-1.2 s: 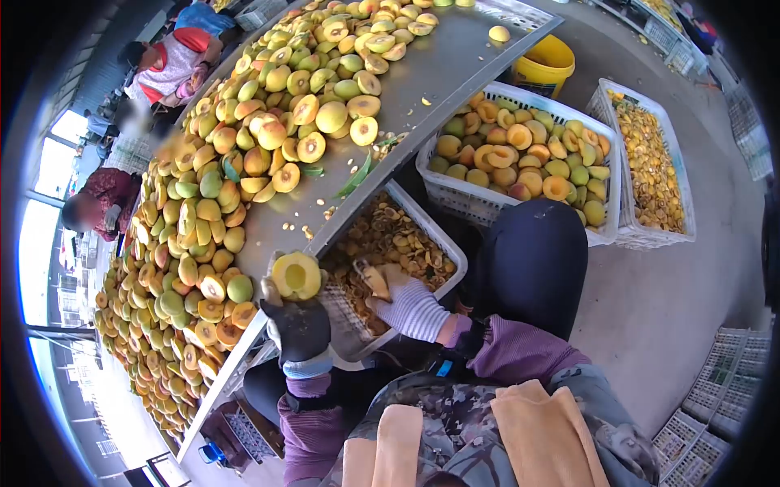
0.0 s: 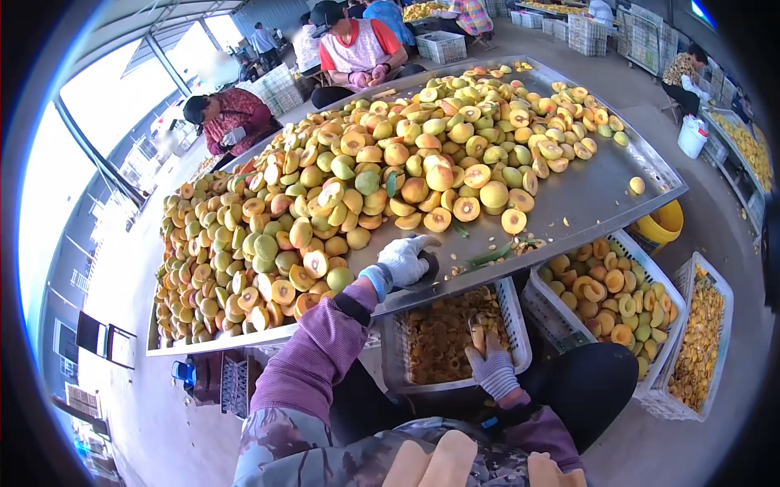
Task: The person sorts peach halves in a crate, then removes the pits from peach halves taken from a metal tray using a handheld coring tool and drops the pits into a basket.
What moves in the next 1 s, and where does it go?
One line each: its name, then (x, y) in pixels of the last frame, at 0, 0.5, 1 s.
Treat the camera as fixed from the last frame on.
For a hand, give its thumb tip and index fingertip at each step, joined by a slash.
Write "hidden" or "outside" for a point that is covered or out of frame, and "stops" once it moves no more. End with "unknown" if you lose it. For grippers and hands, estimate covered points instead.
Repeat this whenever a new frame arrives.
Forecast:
coring tool with wooden handle: (478, 337) (425, 294) (433, 250)
left hand: (424, 265)/(434, 247) (371, 316)/(370, 300) (370, 318)/(370, 302)
right hand: (467, 352)/(482, 340) (425, 310)/(429, 284) (433, 260)/(444, 251)

